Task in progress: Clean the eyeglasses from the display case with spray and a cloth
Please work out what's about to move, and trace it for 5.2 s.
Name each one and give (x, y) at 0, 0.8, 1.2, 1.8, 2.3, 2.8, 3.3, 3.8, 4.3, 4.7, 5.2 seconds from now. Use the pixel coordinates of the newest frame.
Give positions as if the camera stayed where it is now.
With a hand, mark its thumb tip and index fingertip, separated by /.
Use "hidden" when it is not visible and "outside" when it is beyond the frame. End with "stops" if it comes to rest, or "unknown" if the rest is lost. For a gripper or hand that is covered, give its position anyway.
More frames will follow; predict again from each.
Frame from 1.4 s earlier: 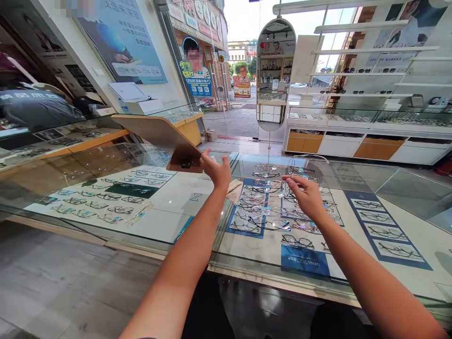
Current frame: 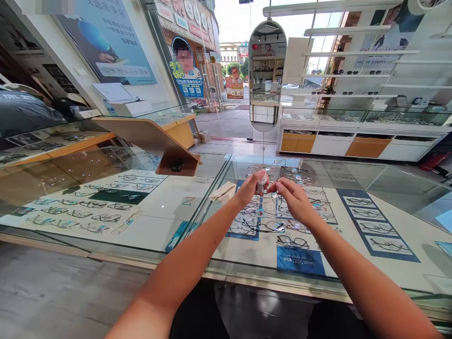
thin metal-frame eyeglasses: (277, 181) (287, 175) (287, 176) (287, 173) (288, 173) (291, 171) stops
small spray bottle: (261, 184) (265, 188) (265, 189) (228, 162) (207, 167) stops
beige cleaning cloth: (222, 192) (222, 192) (222, 192) (222, 192) (222, 192) (222, 192) (226, 196) (229, 186) (261, 181) (280, 190) (284, 187)
left hand: (266, 169)/(267, 185) (275, 181)/(271, 193) (275, 182)/(273, 193) (236, 157)/(234, 163) (214, 171)/(211, 169) (216, 162)/(203, 151) (232, 192)/(228, 189) (227, 171)/(225, 173) (252, 160)/(252, 164) (267, 175)/(277, 174) (277, 186)/(278, 175)
right hand: (276, 183)/(271, 194) (287, 173)/(279, 181) (286, 174)/(278, 182) (289, 172)/(281, 178) (289, 172)/(281, 178) (292, 170)/(284, 176) (291, 171)/(283, 178) (291, 171)/(283, 177) (294, 170)/(285, 176) stops

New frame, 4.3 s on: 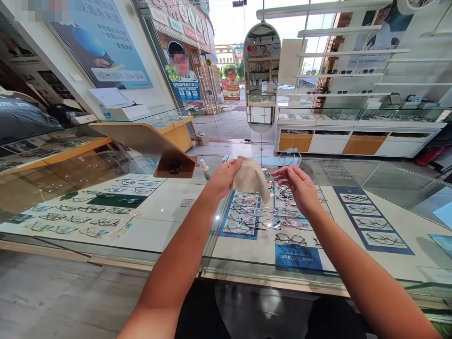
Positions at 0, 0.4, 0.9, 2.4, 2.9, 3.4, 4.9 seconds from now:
thin metal-frame eyeglasses: (287, 167) (286, 166) (285, 168) (286, 169) (285, 168) (284, 169) (278, 172)
beige cleaning cloth: (251, 178) (271, 186) (275, 183) (273, 188) (272, 198) (271, 194) (265, 187)
left hand: (247, 160)/(248, 164) (262, 174)/(272, 173) (272, 184)/(273, 174) (273, 178)/(271, 176) (279, 181)/(285, 179) (284, 189)/(286, 176) (277, 179)/(277, 180)
right hand: (287, 168)/(279, 174) (288, 168)/(278, 174) (288, 168)/(277, 174) (285, 169)/(276, 176) (280, 172)/(274, 179) (280, 173)/(273, 179) (277, 176)/(276, 181)

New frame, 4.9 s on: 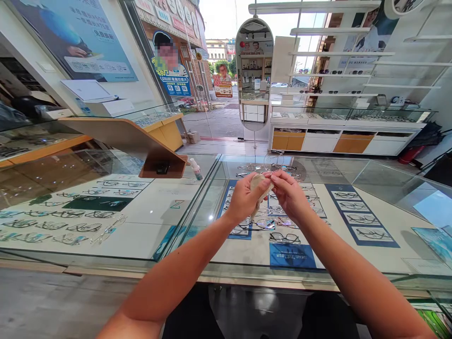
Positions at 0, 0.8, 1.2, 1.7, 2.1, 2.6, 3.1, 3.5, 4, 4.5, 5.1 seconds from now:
left hand: (271, 180)/(271, 180) (276, 186)/(274, 180) (277, 188)/(272, 183) (267, 175)/(262, 182) (266, 173)/(263, 181) (266, 173)/(264, 179) (272, 181)/(263, 183) (276, 187)/(266, 186) (276, 186)/(267, 185) (276, 186)/(266, 186) (269, 180)/(265, 190)
right hand: (271, 176)/(270, 181) (273, 174)/(271, 177) (273, 174)/(272, 177) (277, 174)/(278, 174) (273, 186)/(280, 174) (276, 184)/(275, 186) (271, 178)/(267, 174) (269, 177)/(268, 180) (269, 177)/(268, 181) stops

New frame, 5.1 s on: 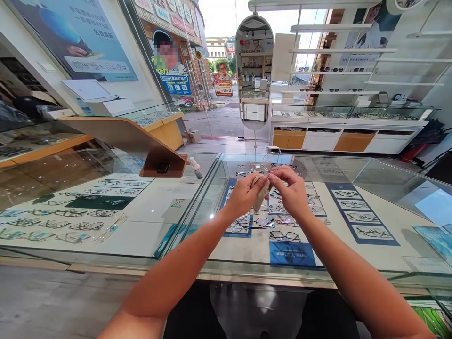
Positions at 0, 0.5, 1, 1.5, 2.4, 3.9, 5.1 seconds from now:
thin metal-frame eyeglasses: (270, 171) (275, 168) (262, 176) (262, 177) (263, 176) (259, 177) (259, 177)
beige cleaning cloth: (260, 190) (258, 185) (249, 179) (252, 185) (254, 183) (251, 187) (251, 188)
left hand: (269, 178)/(265, 188) (260, 169)/(264, 176) (246, 160)/(251, 167) (263, 178)/(261, 175) (266, 180)/(259, 170) (261, 171)/(256, 176) (259, 170)/(254, 177)
right hand: (270, 176)/(270, 181) (279, 168)/(279, 171) (264, 182)/(265, 186) (262, 185)/(263, 190) (263, 183)/(263, 189) (258, 189)/(259, 194) (256, 189)/(260, 194)

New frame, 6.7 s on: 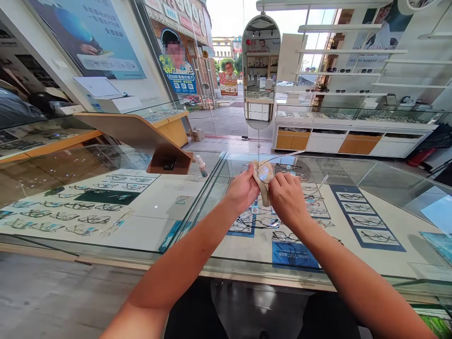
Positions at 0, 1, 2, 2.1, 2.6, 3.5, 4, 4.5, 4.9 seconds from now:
thin metal-frame eyeglasses: (272, 172) (290, 168) (279, 178) (279, 178) (277, 176) (276, 171) (270, 169) (277, 140) (289, 110)
beige cleaning cloth: (263, 183) (275, 191) (208, 207) (208, 207) (208, 207) (208, 207) (208, 207) hidden hidden
left hand: (256, 159)/(268, 163) (274, 173)/(283, 178) (278, 189)/(267, 153) (279, 189)/(270, 156) (276, 186)/(271, 162) (270, 179)/(254, 160) (260, 171)/(243, 156) (271, 146)/(245, 120) (282, 132)/(253, 101)
right hand: (273, 185)/(269, 189) (287, 172)/(285, 176) (286, 179)/(286, 184) (284, 180)/(285, 186) (283, 183)/(285, 189) (310, 163)/(321, 183) (281, 181)/(290, 161) (291, 156)/(305, 125) (311, 130)/(319, 92)

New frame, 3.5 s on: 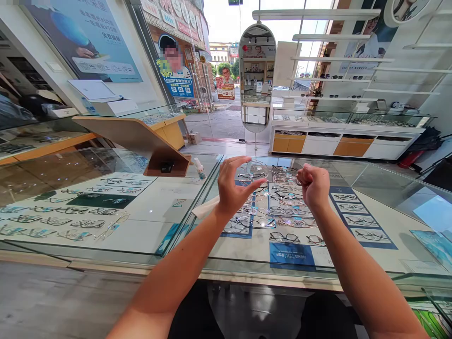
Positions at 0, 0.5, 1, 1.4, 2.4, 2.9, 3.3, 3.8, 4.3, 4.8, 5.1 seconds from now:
thin metal-frame eyeglasses: (272, 172) (267, 171) (273, 143) (283, 115) (288, 118) (288, 120) stops
left hand: (267, 180)/(251, 162) (257, 172)/(241, 158) (267, 149)/(243, 124) (276, 135)/(250, 107) (273, 129)/(257, 105) (274, 130)/(261, 107) (278, 132)/(265, 110) (279, 132)/(266, 110) stops
right hand: (304, 164)/(315, 183) (276, 181)/(285, 162) (286, 157)/(298, 129) (302, 133)/(309, 100) (309, 134)/(319, 101) (309, 134)/(314, 109) (309, 135)/(311, 113) stops

